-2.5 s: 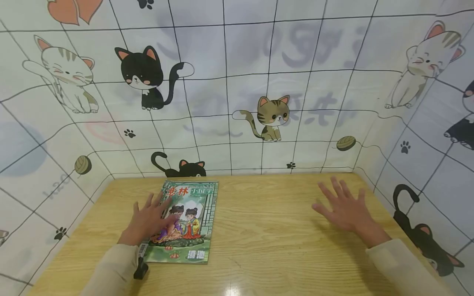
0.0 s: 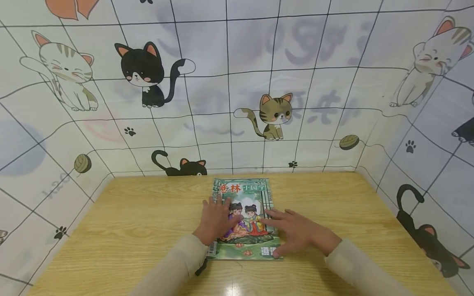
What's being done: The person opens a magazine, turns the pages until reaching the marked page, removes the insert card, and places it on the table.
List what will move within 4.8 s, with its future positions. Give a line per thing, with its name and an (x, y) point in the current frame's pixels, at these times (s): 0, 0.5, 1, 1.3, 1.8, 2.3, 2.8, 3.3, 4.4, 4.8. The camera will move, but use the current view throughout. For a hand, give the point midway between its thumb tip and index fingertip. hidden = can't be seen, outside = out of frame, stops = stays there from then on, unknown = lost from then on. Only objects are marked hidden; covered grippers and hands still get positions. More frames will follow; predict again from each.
green illustrated magazine: (243, 215) (246, 216) (251, 216) (252, 216) (252, 216) (252, 216) (252, 216) (252, 216) (242, 213) (233, 214)
left hand: (238, 208) (241, 212) (241, 218) (241, 219) (249, 229) (251, 237) (250, 227) (245, 225) (228, 231) (228, 233)
right hand: (269, 237) (274, 237) (278, 236) (278, 236) (278, 229) (277, 222) (286, 204) (279, 233) (279, 239) (279, 239)

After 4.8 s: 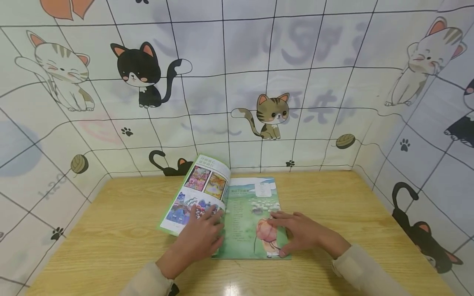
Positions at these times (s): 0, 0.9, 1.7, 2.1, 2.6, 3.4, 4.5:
left hand: (226, 232) (234, 231) (240, 237) (239, 237) (238, 231) (241, 234) (237, 233)

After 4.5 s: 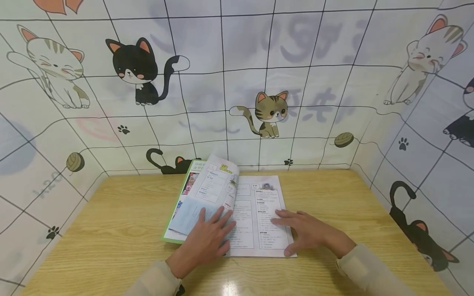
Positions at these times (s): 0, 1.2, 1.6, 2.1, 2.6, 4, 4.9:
right hand: (282, 237) (280, 236) (278, 233) (278, 220) (283, 204) (282, 235) (281, 235)

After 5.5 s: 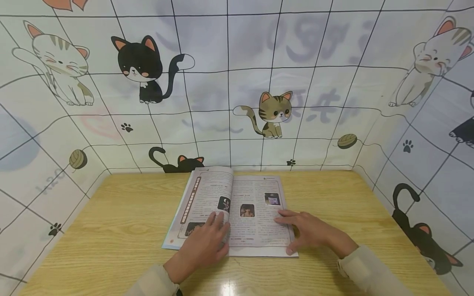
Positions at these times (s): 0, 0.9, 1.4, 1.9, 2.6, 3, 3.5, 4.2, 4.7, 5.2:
left hand: (230, 234) (238, 241) (235, 239) (250, 233) (242, 232) (239, 236) (233, 234) (233, 231) (234, 235) (239, 241)
right hand: (283, 235) (280, 229) (278, 217) (285, 203) (283, 234) (284, 239) (284, 239) (284, 239) (284, 238) (282, 235)

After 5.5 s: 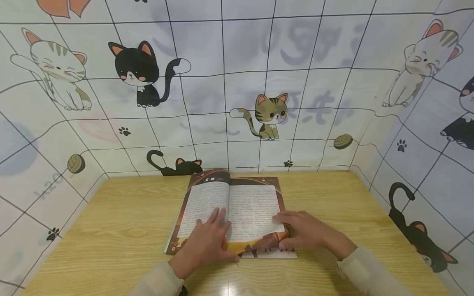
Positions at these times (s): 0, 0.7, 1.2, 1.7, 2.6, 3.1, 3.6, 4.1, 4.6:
left hand: (237, 241) (248, 239) (247, 240) (239, 234) (232, 236) (232, 234) (231, 234) (235, 236) (236, 240)
right hand: (279, 231) (280, 211) (286, 203) (281, 233) (282, 239) (281, 239) (281, 238) (280, 237) (277, 228)

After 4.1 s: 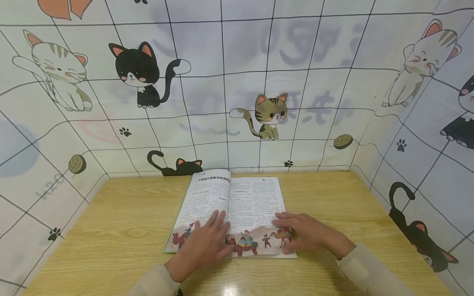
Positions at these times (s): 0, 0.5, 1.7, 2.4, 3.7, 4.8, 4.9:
left hand: (235, 236) (236, 240) (246, 241) (235, 239) (232, 236) (236, 243) (236, 243)
right hand: (280, 237) (277, 228) (284, 203) (281, 239) unknown

